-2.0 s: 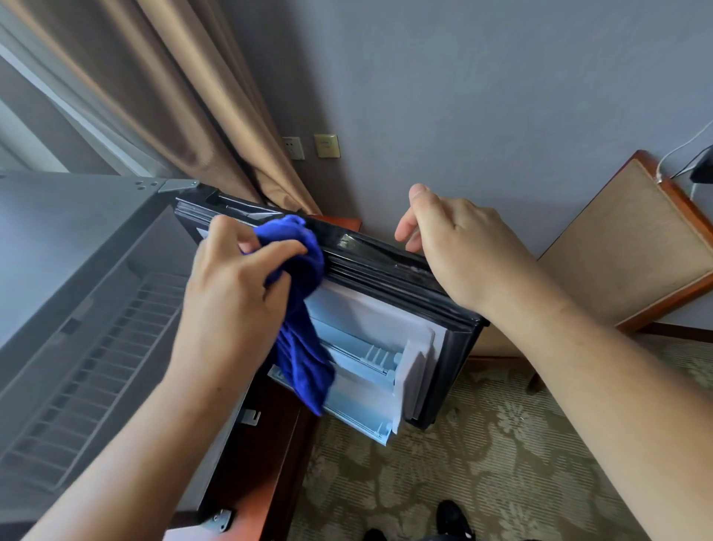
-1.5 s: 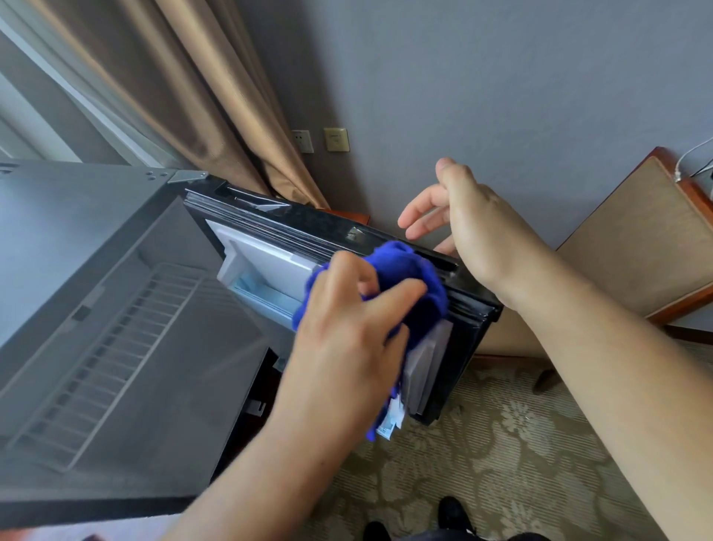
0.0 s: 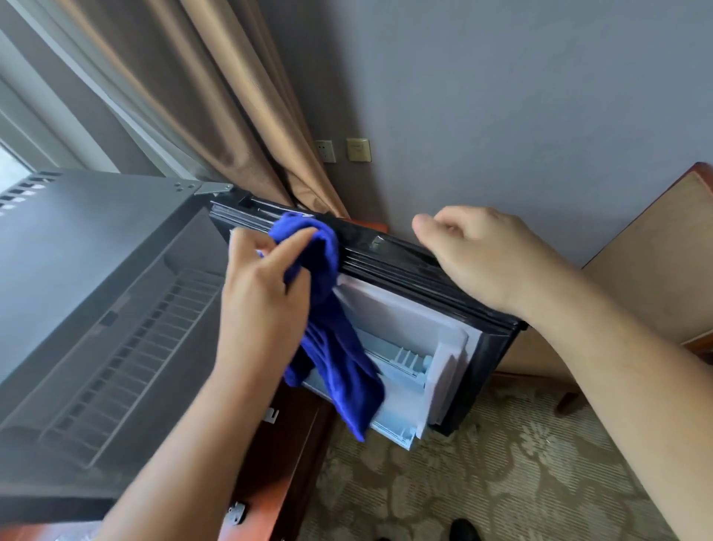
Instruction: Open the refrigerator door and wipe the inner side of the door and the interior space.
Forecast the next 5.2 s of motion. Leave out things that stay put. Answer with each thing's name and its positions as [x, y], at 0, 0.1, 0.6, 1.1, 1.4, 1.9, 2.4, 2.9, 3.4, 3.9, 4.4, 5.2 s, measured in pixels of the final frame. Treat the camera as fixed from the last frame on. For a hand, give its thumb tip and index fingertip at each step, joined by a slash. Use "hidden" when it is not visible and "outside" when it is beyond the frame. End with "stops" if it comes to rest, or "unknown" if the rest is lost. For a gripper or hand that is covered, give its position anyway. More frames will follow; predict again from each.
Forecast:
blue cleaning cloth: [325, 318] [297, 306] [242, 261] [428, 349] [314, 323] [273, 281] [334, 324] [234, 232] [362, 347] [230, 289] [296, 309] [242, 271]
black mini fridge door with blue shelves: [368, 323] [365, 327] [356, 324] [344, 313] [365, 324] [359, 324] [368, 323] [357, 325] [371, 329] [356, 328] [362, 323] [362, 323]
left hand: [288, 270]/[302, 229] [265, 257]/[278, 218] [227, 226]/[245, 194] [408, 310]/[437, 272] [267, 245]/[279, 208] [249, 251]/[261, 215] [306, 281]/[322, 246] [220, 243]/[237, 216] [333, 298]/[350, 256] [202, 237]/[215, 215] [267, 258]/[281, 229] [235, 217]/[264, 202]
right hand: [417, 217]/[429, 256] [404, 230]/[420, 248] [387, 207]/[369, 202] [411, 186]/[378, 197] [410, 187]/[381, 204] [405, 189]/[379, 211] [392, 192]/[377, 222] [394, 188]/[375, 220] [387, 193]/[371, 223] [372, 222]/[370, 235] [382, 209]/[375, 228] [381, 208]/[376, 228]

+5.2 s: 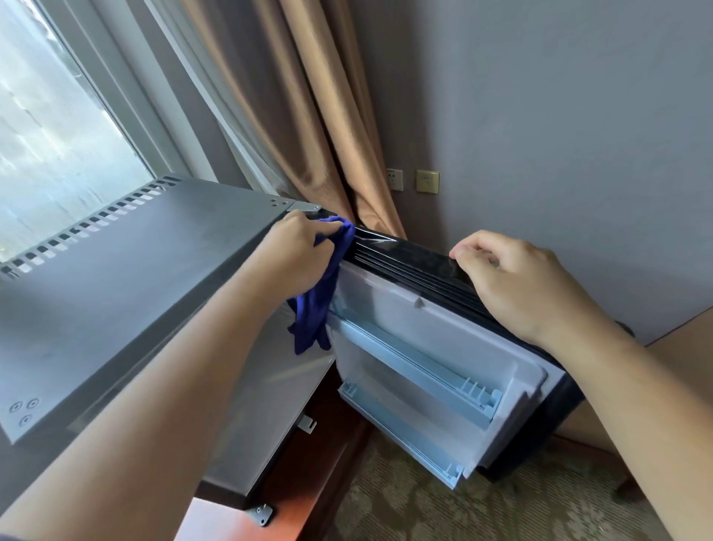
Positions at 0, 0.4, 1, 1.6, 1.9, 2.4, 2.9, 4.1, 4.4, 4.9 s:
blue cleaning cloth: [320, 284] [411, 362] [313, 290] [369, 318] [480, 395] [354, 373] [349, 401] [370, 323] [482, 417] [391, 370]
left hand: [323, 236]/[349, 225] [371, 268]/[387, 256] [311, 222]/[315, 236] [472, 321]/[473, 309] [453, 332]/[481, 289] [344, 360]/[354, 315] [338, 355]/[343, 349] [361, 299]/[369, 312] [489, 374]/[479, 404] [387, 312]/[388, 337]
right hand: [464, 247]/[456, 265] [474, 241]/[470, 268] [471, 238]/[463, 266] [502, 209]/[462, 239] [515, 215]/[481, 228] [362, 409]/[366, 390] [387, 359]/[380, 368] [461, 243]/[430, 242] [477, 229]/[442, 240] [495, 260]/[466, 250]

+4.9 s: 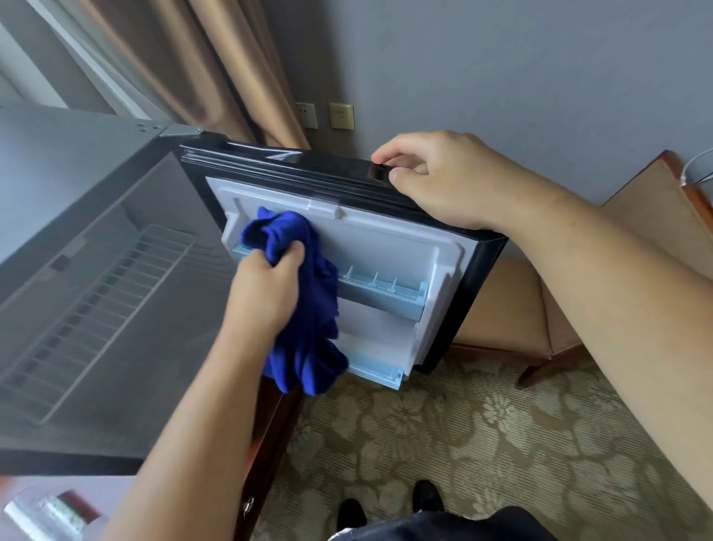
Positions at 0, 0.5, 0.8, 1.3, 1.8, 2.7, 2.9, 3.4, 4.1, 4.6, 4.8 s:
blue cleaning cloth: [306, 301] [379, 329] [353, 326] [478, 278] [402, 274] [431, 242] [467, 226] [455, 332] [244, 305] [224, 281] [232, 282]
black mini fridge door with blue shelves: [340, 273] [335, 266] [343, 266] [349, 269] [341, 266] [346, 265] [348, 263] [354, 267] stops
left hand: [295, 241]/[300, 269] [377, 273]/[367, 305] [332, 269]/[354, 274] [497, 294]/[485, 331] [410, 272]/[420, 300] [446, 264]/[447, 242] [473, 257]/[469, 197] [447, 331]/[462, 288] [249, 257]/[250, 260] [279, 254]/[247, 262] [279, 260]/[249, 280]
right hand: [397, 169]/[368, 162] [420, 130]/[388, 142] [427, 128]/[394, 141] [430, 124]/[400, 135] [440, 118]/[408, 124] [502, 170]/[472, 158] [497, 184]/[464, 173] [511, 172]/[487, 154] [395, 299]/[385, 266] [416, 291]/[398, 273] [417, 292]/[398, 274]

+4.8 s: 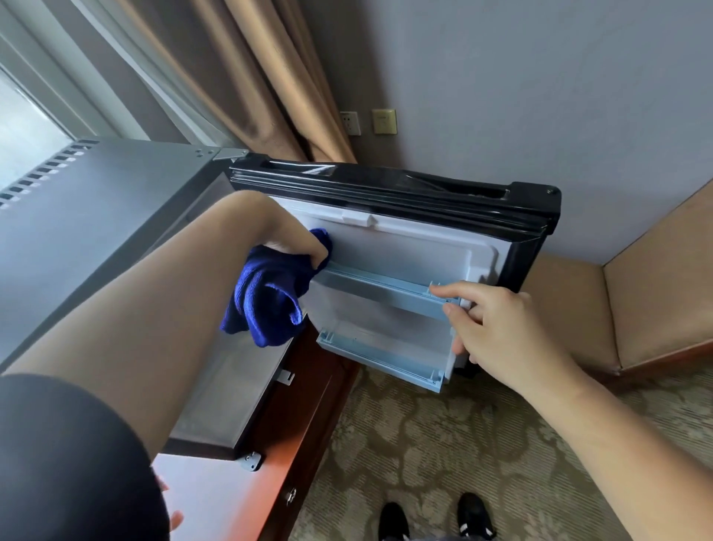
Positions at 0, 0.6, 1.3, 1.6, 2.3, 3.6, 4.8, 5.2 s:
blue cleaning cloth: [271, 290] [356, 317] [267, 296] [305, 315] [280, 301] [385, 322] [452, 320] [543, 385]
black mini fridge door with blue shelves: [384, 277] [382, 272] [382, 277] [379, 277] [380, 283] [390, 273] [361, 278] [383, 276]
left hand: [312, 270]/[286, 288] [415, 285]/[390, 297] [317, 256]/[296, 276] [354, 267]/[333, 285] [331, 264]/[319, 295] [357, 271]/[371, 260] [450, 302]/[453, 317] [535, 361]/[543, 365]
right hand: [445, 302]/[427, 284] [452, 301]/[432, 288] [445, 307]/[441, 311] [445, 312]/[441, 314] [456, 322]/[453, 334] [533, 234]/[527, 187] [417, 205]/[377, 205] [463, 210]/[416, 202]

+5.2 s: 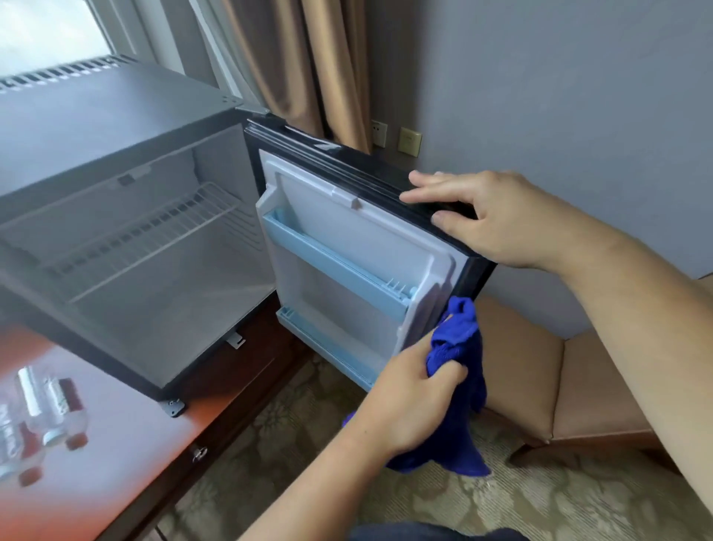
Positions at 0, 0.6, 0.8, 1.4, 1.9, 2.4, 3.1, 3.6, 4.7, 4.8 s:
blue cleaning cloth: [457, 390] [490, 286] [468, 331] [489, 311] [459, 402] [449, 419] [484, 354] [390, 377] [365, 290] [403, 311]
black mini fridge door with blue shelves: [351, 257] [379, 275] [377, 271] [378, 268] [378, 270] [380, 281] [377, 263] [374, 254] [359, 244] [359, 244]
left hand: [457, 367]/[462, 372] [499, 307]/[477, 243] [482, 356]/[461, 302] [503, 330]/[474, 277] [452, 379]/[457, 371] [438, 386]/[442, 382] [474, 349]/[486, 344] [376, 350]/[379, 351] [383, 307]/[382, 310] [413, 326]/[411, 330]
right hand: [436, 215]/[398, 193] [508, 244]/[501, 207] [507, 239]/[500, 200] [509, 231]/[506, 190] [474, 280]/[477, 252] [454, 312]/[463, 284] [461, 290]/[464, 282] [446, 356]/[462, 339] [384, 266]/[364, 242] [388, 266]/[364, 242]

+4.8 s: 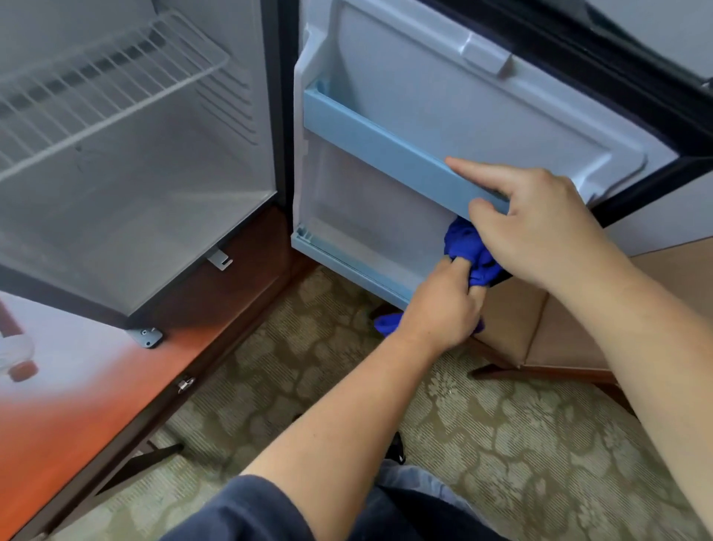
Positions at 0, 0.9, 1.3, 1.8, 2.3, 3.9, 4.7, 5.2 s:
blue cleaning cloth: [466, 254] [328, 262] [342, 275] [407, 312] [356, 286] [439, 304] [488, 297] hidden
left hand: [477, 275]/[473, 279] [339, 229]/[321, 230] [355, 242]/[351, 252] [440, 293]/[428, 299] [382, 259]/[375, 268] [456, 277]/[458, 292] [487, 272]/[502, 279] unknown
right hand: [483, 197]/[449, 153] [477, 202]/[456, 160] [478, 212]/[457, 163] [471, 217]/[451, 166] [495, 191]/[460, 162] [498, 189]/[460, 166] [509, 178]/[465, 164] [510, 170]/[470, 161]

